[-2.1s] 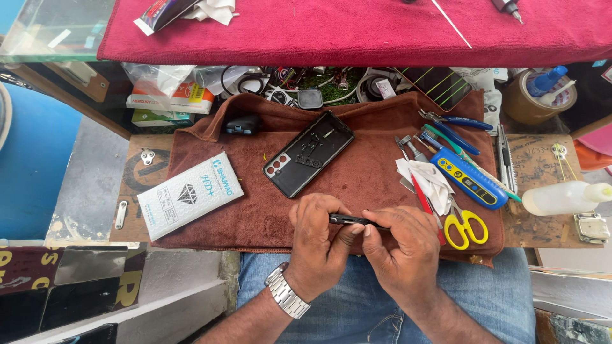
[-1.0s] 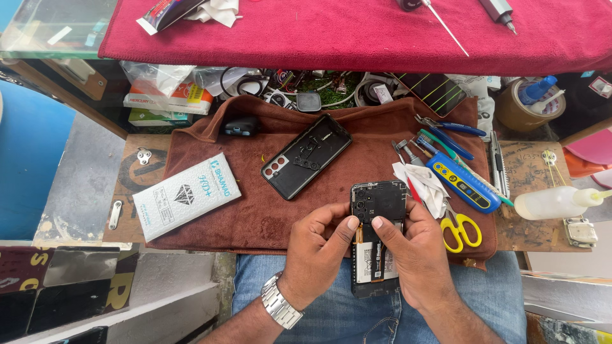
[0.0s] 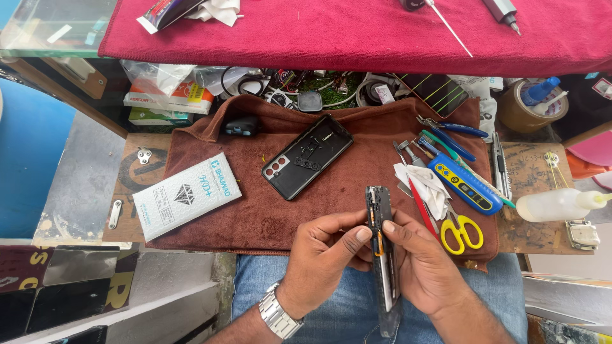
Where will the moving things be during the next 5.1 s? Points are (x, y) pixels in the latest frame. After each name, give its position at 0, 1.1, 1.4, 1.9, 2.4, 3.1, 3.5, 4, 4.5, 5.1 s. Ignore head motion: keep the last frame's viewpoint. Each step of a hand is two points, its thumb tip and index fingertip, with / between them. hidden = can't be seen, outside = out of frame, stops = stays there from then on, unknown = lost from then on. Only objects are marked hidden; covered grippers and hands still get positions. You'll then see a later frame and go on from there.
opened smartphone with exposed battery: (383, 258) (387, 288) (390, 274) (406, 252) (398, 247) (386, 235) (372, 267) (368, 266) (364, 253) (372, 247)
small black phone speaker cover: hidden hidden hidden hidden hidden hidden (393, 327) hidden hidden (394, 301)
left hand: (363, 231)/(373, 213) (362, 248)/(371, 242) (365, 244)/(370, 208) (373, 251)/(381, 229) (401, 259)/(390, 238) (370, 240)/(364, 225) (323, 197)/(332, 195) (355, 226)/(341, 204) (350, 219)/(332, 200) (336, 210)/(337, 192)
right hand: (390, 221)/(376, 215) (390, 258)/(362, 266) (399, 252)/(372, 224) (393, 249)/(405, 228) (405, 256)/(402, 235) (396, 233)/(383, 211) (368, 259)/(355, 234) (374, 276)/(372, 240) (382, 269)/(376, 233) (397, 246)/(383, 220)

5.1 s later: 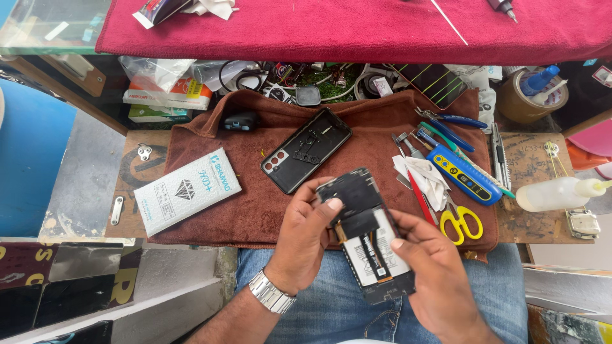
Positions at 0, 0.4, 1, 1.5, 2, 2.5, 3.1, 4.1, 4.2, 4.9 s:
opened smartphone with exposed battery: (367, 236) (374, 233) (363, 209) (372, 194) (333, 204) stops
grey electric screwdriver: (502, 5) (502, 5) (502, 5) (502, 5) outside (506, 96) (457, 185) (456, 185) (454, 180) (399, 163)
small black phone speaker cover: (389, 290) (396, 284) (322, 242) (310, 231) (297, 218) stops
left hand: (333, 203)/(334, 186) (337, 202)/(351, 186) (339, 215)/(350, 178) (344, 206)/(355, 164) (303, 144)/(300, 138) (299, 148)/(299, 145) (298, 142)/(293, 145) (292, 133)/(285, 139) (292, 147)/(282, 149) (293, 166)/(292, 154)
right hand: (394, 238)/(380, 213) (399, 232)/(385, 211) (420, 233)/(419, 222) (428, 224)/(435, 210) (500, 79)/(505, 69) (534, 145)/(542, 119) (435, 193)/(430, 186) (437, 195)/(431, 186) (433, 193)/(428, 184) (406, 188)/(419, 173)

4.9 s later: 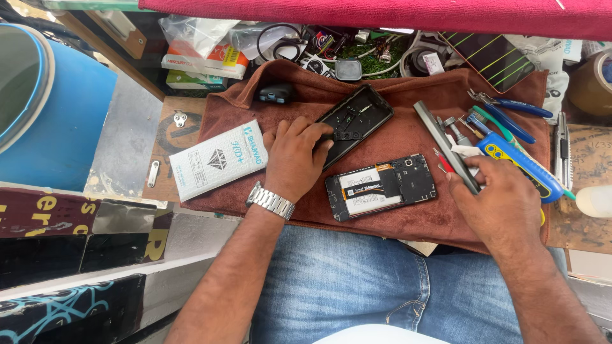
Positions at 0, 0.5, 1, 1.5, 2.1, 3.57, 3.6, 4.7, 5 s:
small black phone speaker cover: (337, 198) hidden hidden hidden (355, 216) (345, 205) (346, 205) (333, 197) (329, 200)
left hand: (329, 143)/(330, 131) (349, 226)/(354, 191) (344, 224)/(343, 197) (336, 229)/(338, 204) (345, 222)/(352, 192) (344, 226)/(342, 208) (346, 226)/(343, 206) (330, 223)/(318, 171) (328, 216)/(321, 176)
right hand: (451, 178)/(467, 163) (400, 213)/(387, 177) stops

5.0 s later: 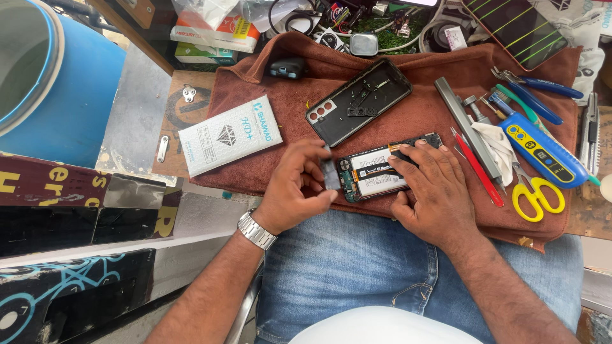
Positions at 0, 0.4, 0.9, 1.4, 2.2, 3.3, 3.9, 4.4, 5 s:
opened smartphone with exposed battery: (387, 169) (388, 169) (388, 168) (388, 169) (388, 171) (395, 166) (398, 166) (411, 165) (413, 165)
grey electric screwdriver: (469, 131) (469, 131) (469, 131) (469, 131) (469, 131) (469, 131) (457, 128) (498, 111) (499, 143)
small black phone speaker cover: (331, 175) (348, 182) (324, 160) (348, 182) (299, 150) (289, 143) stops
left hand: (333, 195)/(328, 155) (349, 209)/(347, 166) (328, 186)/(310, 135) (349, 209)/(347, 168) (309, 174)/(300, 149) (344, 123)/(335, 121) (347, 167)/(344, 163) (357, 158)/(356, 154) (362, 157)/(359, 153)
right hand: (406, 194)/(395, 159) (407, 195)/(395, 160) (406, 195)/(395, 160) (407, 194)/(395, 159) (405, 196)/(396, 160) (428, 275)/(435, 243) (465, 161)/(481, 153) (524, 141)/(499, 141) (474, 163)/(470, 140)

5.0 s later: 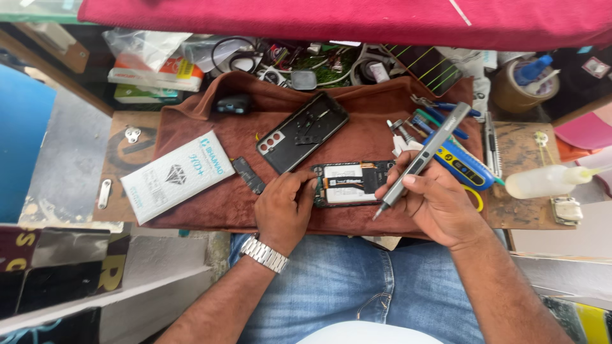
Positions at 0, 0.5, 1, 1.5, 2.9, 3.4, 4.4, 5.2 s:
opened smartphone with exposed battery: (360, 183) (345, 192) (343, 193) (335, 195) stops
grey electric screwdriver: (424, 158) (382, 145) (380, 147) (349, 166) (332, 154) (329, 152) (333, 148) (336, 150)
left hand: (315, 182)/(311, 178) (314, 190)/(306, 188) (314, 193)/(306, 192) (315, 193)/(308, 186) (308, 197)/(307, 185) (312, 199)/(309, 184) (304, 196)/(302, 187) (306, 197)/(303, 186)
right hand: (408, 176)/(402, 157) (355, 163)/(364, 139) (350, 170)/(356, 144) (327, 191)/(322, 172) (321, 186)/(313, 170) stops

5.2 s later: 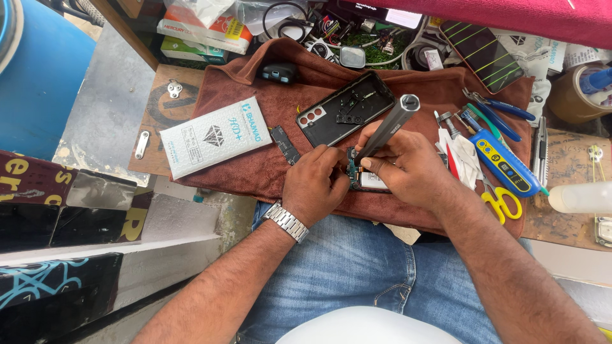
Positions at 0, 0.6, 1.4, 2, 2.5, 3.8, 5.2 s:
opened smartphone with exposed battery: (372, 179) (380, 179) (397, 172) (397, 172) (392, 171) (394, 168) (403, 192)
grey electric screwdriver: (386, 129) (373, 136) (450, 136) (454, 144) stops
small black phone speaker cover: (285, 145) (285, 145) (285, 145) (301, 151) (357, 167) (365, 161) hidden
left hand: (343, 174)/(342, 163) (345, 175)/(343, 164) (323, 169)/(315, 136) (309, 179)/(289, 125) (350, 194)/(353, 152) (359, 181)/(360, 154) (387, 191)/(401, 171)
right hand: (364, 162)/(359, 147) (361, 167)/(351, 152) (456, 176)/(462, 155) (456, 170)/(472, 148) (405, 184)/(408, 166) (399, 186)/(403, 167) (406, 197)/(414, 176)

